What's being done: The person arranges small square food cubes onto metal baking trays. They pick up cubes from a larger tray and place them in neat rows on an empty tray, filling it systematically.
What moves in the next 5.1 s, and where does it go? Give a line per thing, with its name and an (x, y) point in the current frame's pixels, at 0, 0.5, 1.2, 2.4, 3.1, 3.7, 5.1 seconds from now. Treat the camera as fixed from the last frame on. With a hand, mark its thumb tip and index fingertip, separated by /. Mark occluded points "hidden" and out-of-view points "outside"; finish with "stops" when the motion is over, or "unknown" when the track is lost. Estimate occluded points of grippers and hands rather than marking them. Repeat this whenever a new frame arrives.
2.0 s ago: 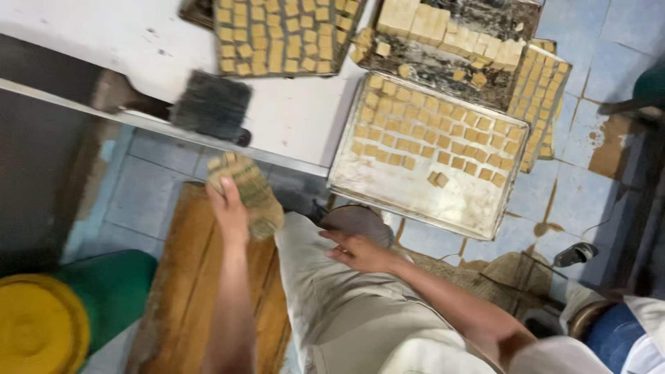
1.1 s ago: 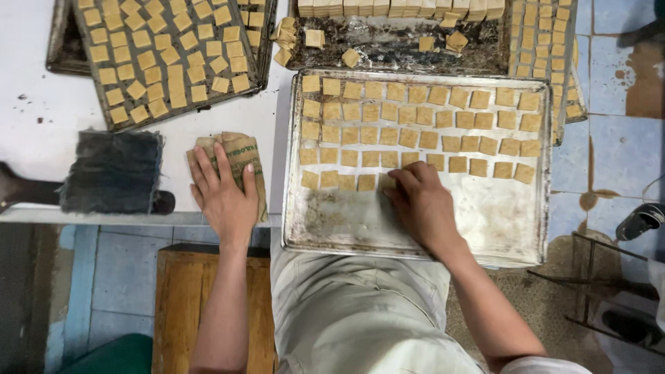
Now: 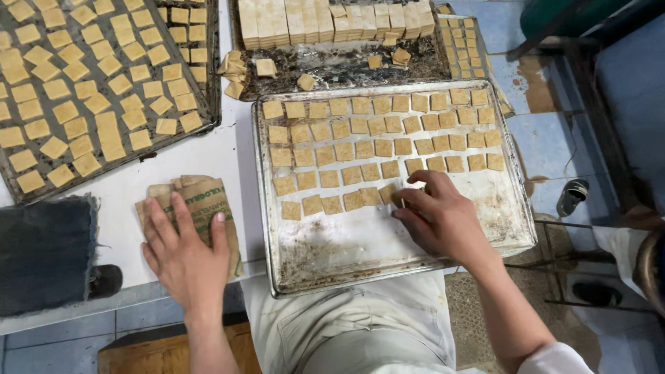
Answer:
small stack of dough squares: (396, 195) (431, 201) (436, 188) hidden hidden hidden hidden
small stack of dough squares: (266, 68) (266, 68) (266, 68) (262, 65) (343, 240) (270, 284) (311, 278)
left hand: (218, 217)/(176, 197) (298, 219)/(283, 187) (404, 214)/(392, 190) (262, 83)/(264, 54) (339, 241)/(341, 218) (268, 291)/(270, 264) (302, 284)/(310, 266)
right hand: (400, 215)/(401, 198) (429, 206)/(432, 196) (430, 207)/(428, 188) (456, 219)/(457, 197) (356, 242)/(346, 219) (311, 250)/(308, 238) (342, 240)/(338, 227)

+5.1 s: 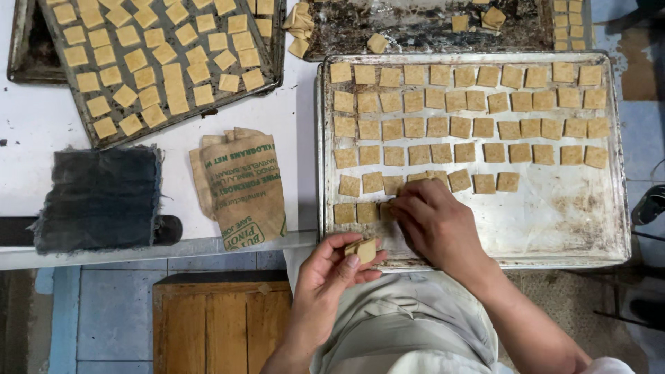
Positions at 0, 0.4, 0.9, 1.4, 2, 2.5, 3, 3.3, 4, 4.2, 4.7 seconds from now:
small stack of dough squares: (362, 250) (372, 251) (397, 249) (419, 261) (455, 253) (484, 215) (510, 213) hidden hidden hidden hidden
left hand: (353, 255)/(362, 238) (366, 259)/(370, 240) (385, 255)/(392, 239) (410, 267)/(410, 260) (438, 259)/(440, 253) (466, 271)/(465, 251) (467, 278)/(466, 266) (369, 167)/(367, 147) (377, 42)/(377, 41) (433, 17)/(430, 24) (446, 33)/(443, 32)
right hand: (398, 216)/(396, 202) (422, 224)/(418, 205) (426, 256)/(423, 240) (439, 232)/(434, 212) (460, 269)/(458, 241) (485, 225)/(482, 212) (506, 231)/(501, 211) (512, 223)/(512, 198) (469, 218)/(476, 187) (464, 214)/(468, 182) (473, 208)/(477, 172)

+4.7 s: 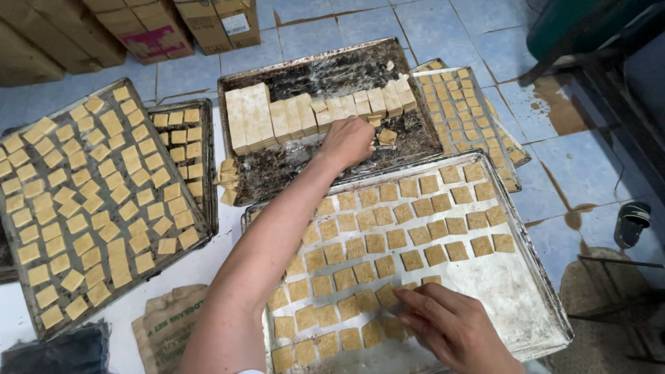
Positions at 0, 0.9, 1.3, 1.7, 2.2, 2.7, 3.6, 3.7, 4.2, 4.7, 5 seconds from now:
small stack of dough squares: hidden hidden hidden hidden hidden hidden (405, 84) (405, 84) (410, 83) (389, 142) (347, 363)
clump of dough scraps: (387, 137) (381, 121) (343, 129) (297, 139) (251, 167) (251, 175) hidden hidden hidden hidden hidden
left hand: (362, 147)/(359, 147) (360, 122)/(367, 128) (359, 133)/(364, 136) (289, 144)/(289, 140) (240, 177)/(240, 176) (255, 196)/(256, 159) (234, 182)/(246, 151) (243, 191)/(249, 156) (239, 315)/(228, 283) outside/(307, 329) outside/(338, 324)
right hand: (407, 321)/(398, 287) (447, 321)/(439, 291) (449, 324)/(443, 296) (457, 319)/(453, 292) (432, 316)/(425, 285) (434, 315)/(424, 284) (400, 89)/(408, 97) (396, 90)/(412, 96) (396, 86)/(409, 71) (393, 148)/(386, 135) (358, 372)/(340, 349)

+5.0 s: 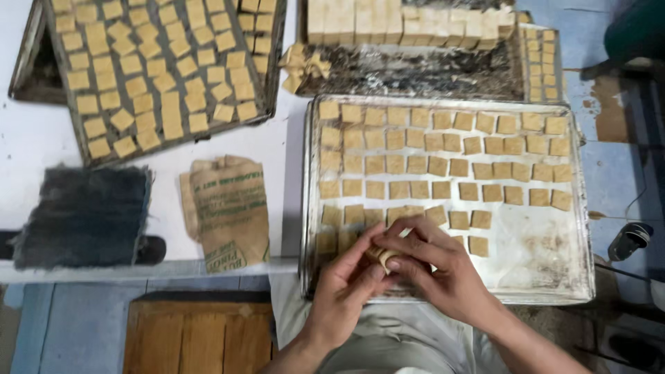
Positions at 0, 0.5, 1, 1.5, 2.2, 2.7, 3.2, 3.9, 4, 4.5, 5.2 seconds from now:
small stack of dough squares: (383, 257) (333, 285) (300, 302) (321, 308) (338, 308) (335, 297) (331, 287) (330, 269) (328, 274) (347, 309) (383, 306)
dough square: hidden hidden (322, 285) (335, 274) stops
left hand: (380, 268)/(376, 226) (336, 297)/(339, 264) (301, 309)/(308, 282) (317, 318)/(327, 292) (338, 318)/(342, 294) (334, 306)/(339, 282) (329, 296)/(331, 273) (329, 273)/(328, 252) (328, 281)/(328, 258) (346, 317)/(351, 293) (371, 312)/(378, 281)
right hand: (394, 265)/(383, 242) (355, 296)/(347, 276) (340, 286)/(339, 276) (362, 292)/(358, 274) (384, 283)/(380, 268) (409, 286)/(402, 265) (376, 283)/(378, 272) (400, 289)/(400, 287) (418, 280)/(422, 276) (384, 298)/(383, 276) (397, 321)/(393, 296)

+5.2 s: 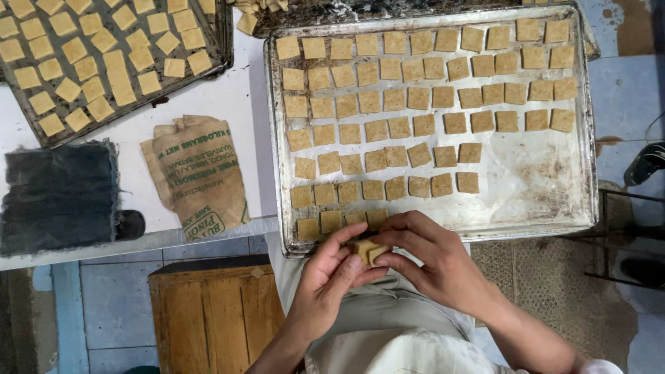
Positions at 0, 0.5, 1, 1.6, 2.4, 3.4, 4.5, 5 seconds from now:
small stack of dough squares: (368, 250) (380, 247) (370, 255) (415, 240) hidden hidden hidden hidden
small stack of dough squares: hidden hidden hidden hidden hidden outside (459, 191) (452, 200)
left hand: (356, 257)/(364, 226) (364, 252)/(372, 245) (359, 256)/(363, 252) (401, 246)/(407, 248) (465, 279)/(470, 270) outside (455, 198)/(457, 183) (446, 201)/(452, 187)
right hand: (383, 264)/(376, 239) (393, 266)/(386, 252) (417, 223)/(418, 210) (456, 228)/(462, 221) (481, 231)/(478, 206) (505, 221)/(509, 202) (480, 200)/(490, 185) (503, 170)/(502, 154)

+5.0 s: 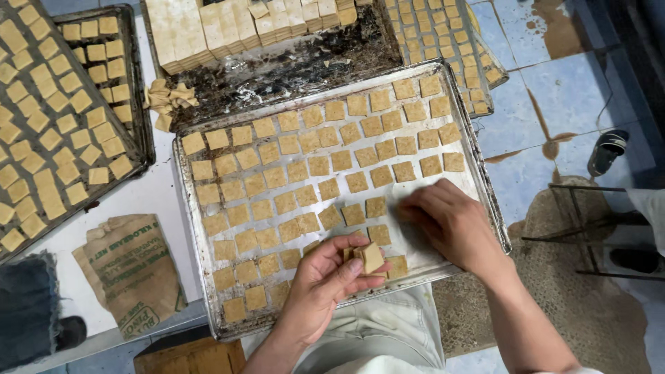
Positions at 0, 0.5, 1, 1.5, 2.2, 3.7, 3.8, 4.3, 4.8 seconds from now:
small stack of dough squares: (367, 258) (379, 250) (387, 249) (382, 250) (403, 247) (417, 257) (409, 258) (388, 256) (383, 267)
left hand: (360, 261)/(368, 243) (380, 253)/(386, 235) (386, 255)/(391, 238) (374, 247)/(387, 236) (388, 241)/(404, 235) (409, 259)/(412, 229) (405, 264)/(408, 234) (383, 269)/(390, 240) (378, 277)/(383, 246)
right hand: (412, 219)/(407, 204) (401, 258)/(397, 241) (407, 260)/(405, 243) (431, 271)/(428, 267) (434, 228)/(431, 222) (441, 255)/(438, 243) (464, 225)/(462, 218) (468, 207)/(469, 190) (413, 245)/(410, 238)

